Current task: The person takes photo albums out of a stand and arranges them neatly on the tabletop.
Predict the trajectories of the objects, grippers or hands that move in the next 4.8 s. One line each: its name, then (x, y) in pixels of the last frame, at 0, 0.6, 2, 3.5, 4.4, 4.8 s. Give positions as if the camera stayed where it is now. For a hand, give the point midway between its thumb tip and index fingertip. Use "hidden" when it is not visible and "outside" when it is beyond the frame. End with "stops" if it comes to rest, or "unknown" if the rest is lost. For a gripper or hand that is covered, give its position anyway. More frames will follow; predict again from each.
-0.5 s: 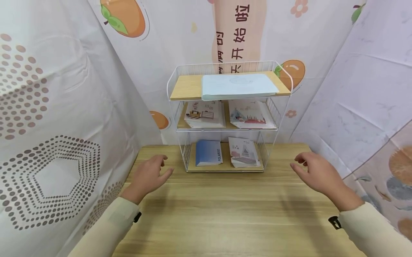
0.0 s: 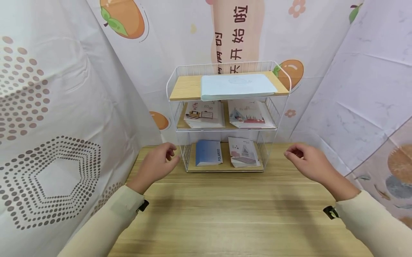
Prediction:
left hand: (176, 154) (184, 136) (192, 103) (203, 95) stops
right hand: (287, 154) (285, 139) (276, 98) (268, 92) (270, 93) (268, 90)

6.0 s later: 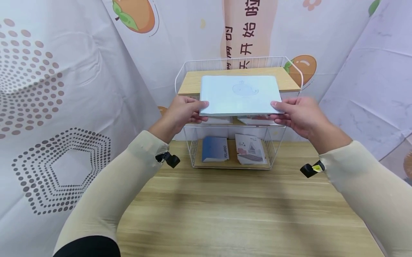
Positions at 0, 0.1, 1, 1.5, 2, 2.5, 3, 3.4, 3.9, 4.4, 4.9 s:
stack of light blue albums: (240, 94) (240, 96) (232, 114) (224, 131) (219, 149) (214, 164) (211, 176) (210, 183) (199, 186) (186, 188) (174, 191)
left hand: (207, 105) (206, 107) (197, 128) (191, 145) (188, 163) (186, 177) (184, 187) (183, 193) (173, 196) (159, 197) (146, 200)
right hand: (271, 104) (271, 107) (262, 130) (253, 145) (246, 161) (239, 176) (233, 188) (230, 194) (218, 198) (205, 202) (191, 206)

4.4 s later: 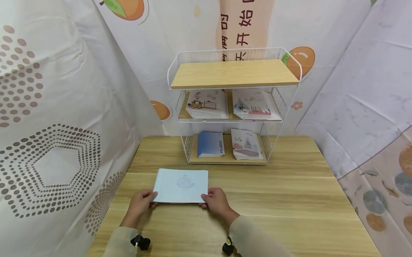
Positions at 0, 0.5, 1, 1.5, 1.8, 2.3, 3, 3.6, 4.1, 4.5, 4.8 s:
stack of light blue albums: (181, 186) (168, 188) (161, 186) (158, 186) (157, 187) (154, 189) (158, 193) stops
left hand: (153, 195) (139, 198) (129, 198) (126, 196) (126, 197) (124, 199) (125, 200) (127, 192) (139, 173) (147, 163) (152, 159)
right hand: (200, 199) (186, 203) (181, 204) (180, 204) (181, 204) (182, 203) (182, 203) (191, 198) (197, 188) (200, 180) (201, 173)

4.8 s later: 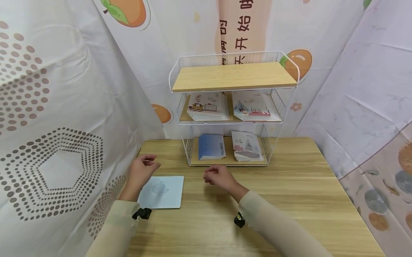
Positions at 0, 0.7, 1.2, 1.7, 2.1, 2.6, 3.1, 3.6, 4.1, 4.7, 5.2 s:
left hand: (154, 161) (169, 150) (180, 142) (186, 129) (188, 123) (190, 119) (190, 118) (190, 119) (186, 121) (188, 122) (190, 116)
right hand: (203, 175) (207, 157) (210, 148) (213, 135) (215, 127) (219, 122) (222, 119) (223, 120) (221, 125) (225, 124) (222, 122)

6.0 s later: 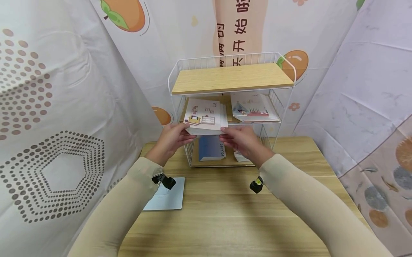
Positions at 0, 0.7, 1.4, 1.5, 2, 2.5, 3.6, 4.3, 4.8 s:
stack of white albums with cartoon furniture cover: (205, 116) (206, 117) (205, 122) (205, 123) (204, 129) (202, 136) (199, 157) (199, 170) (199, 177)
left hand: (188, 124) (189, 122) (189, 128) (188, 130) (187, 138) (185, 147) (182, 170) (183, 182) (183, 188)
right hand: (220, 130) (219, 125) (218, 132) (218, 134) (217, 141) (216, 149) (212, 171) (211, 182) (210, 189)

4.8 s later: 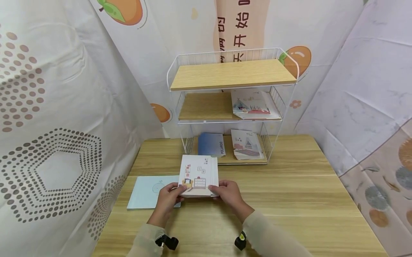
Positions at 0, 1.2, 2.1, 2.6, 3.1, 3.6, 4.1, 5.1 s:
stack of white albums with cartoon furniture cover: (198, 176) (199, 186) stops
left hand: (182, 187) (183, 195) (182, 198) (182, 198) (182, 199) (183, 189) (193, 178) (206, 156)
right hand: (210, 188) (211, 199) (211, 201) (212, 200) (213, 200) (215, 197) (221, 185) (232, 161)

